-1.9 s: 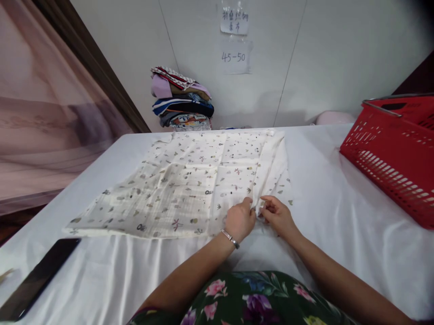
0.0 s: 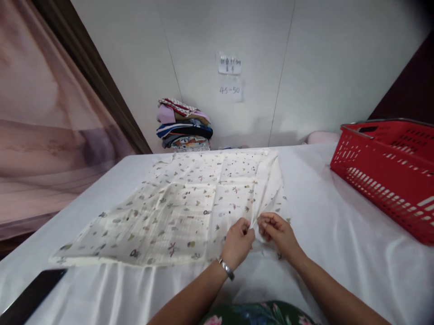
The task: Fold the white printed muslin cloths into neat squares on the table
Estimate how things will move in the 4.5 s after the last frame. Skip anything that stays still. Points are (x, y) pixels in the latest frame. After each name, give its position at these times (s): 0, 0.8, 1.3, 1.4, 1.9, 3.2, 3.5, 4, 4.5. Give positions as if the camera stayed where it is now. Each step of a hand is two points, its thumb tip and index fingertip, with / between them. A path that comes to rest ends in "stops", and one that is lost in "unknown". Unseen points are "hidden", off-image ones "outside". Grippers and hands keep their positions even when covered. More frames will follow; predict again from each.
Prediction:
white printed muslin cloth: (193, 208) (184, 215) (174, 213) (178, 212) (175, 211) (180, 208) stops
left hand: (253, 231)/(252, 233) (171, 273)/(175, 262) (120, 241)/(118, 241) (140, 226)/(141, 225) (240, 186)/(235, 196) (254, 188)/(257, 196) (255, 190)/(258, 197) (257, 192)/(264, 193) (220, 211)/(229, 202)
right hand: (262, 222)/(261, 217) (258, 172)/(259, 171) (264, 188)/(265, 186) (264, 190)/(265, 187) (253, 197)/(255, 187) (261, 190)/(257, 189) (261, 191)/(258, 180) (262, 191)/(261, 191) (295, 171)/(300, 169)

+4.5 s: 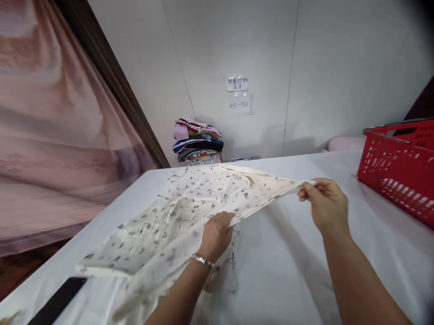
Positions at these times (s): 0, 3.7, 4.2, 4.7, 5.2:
white printed muslin cloth: (186, 226) (249, 236) (248, 240) (235, 247) (223, 250)
left hand: (226, 227)/(236, 218) (215, 201)/(218, 193) (210, 195)/(213, 193) (209, 196)/(207, 197) (213, 209)/(214, 206)

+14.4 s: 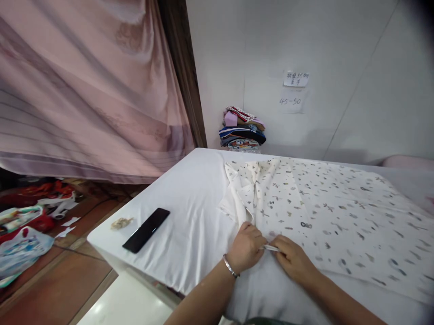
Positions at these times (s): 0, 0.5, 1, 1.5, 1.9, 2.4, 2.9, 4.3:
white printed muslin cloth: (319, 218) (315, 217) (306, 209) (288, 205) (278, 201) (274, 201) (272, 200) (249, 201)
left hand: (263, 247)/(264, 247) (235, 223)/(241, 209) (222, 200)/(221, 203) (221, 197)/(220, 196) (218, 195)/(220, 196) (215, 194)/(220, 193) (216, 193)/(219, 197) (184, 217)/(187, 224)
right hand: (277, 250)/(270, 253) (272, 258)/(269, 258) (241, 199)/(245, 198) (243, 194)/(240, 195) (222, 202)/(217, 199) (219, 204)/(213, 201) (217, 208)/(211, 206) (230, 170)/(228, 166)

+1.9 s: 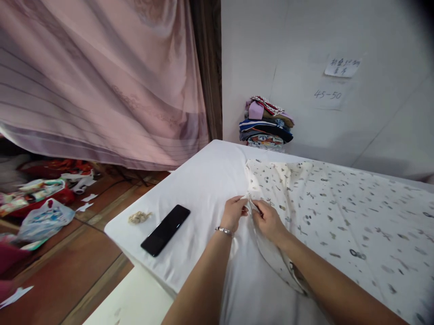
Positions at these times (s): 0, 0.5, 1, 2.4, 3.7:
white printed muslin cloth: (339, 224) (333, 223) (331, 223) (281, 210) (326, 235)
left hand: (249, 200)/(251, 201) (246, 199)/(251, 198) (248, 198)/(250, 203) (208, 220)/(211, 228) (207, 219)/(210, 223)
right hand: (255, 210)/(248, 205) (252, 212)/(245, 208) (250, 217)/(243, 214) (254, 168)/(251, 163) (282, 196)/(277, 192)

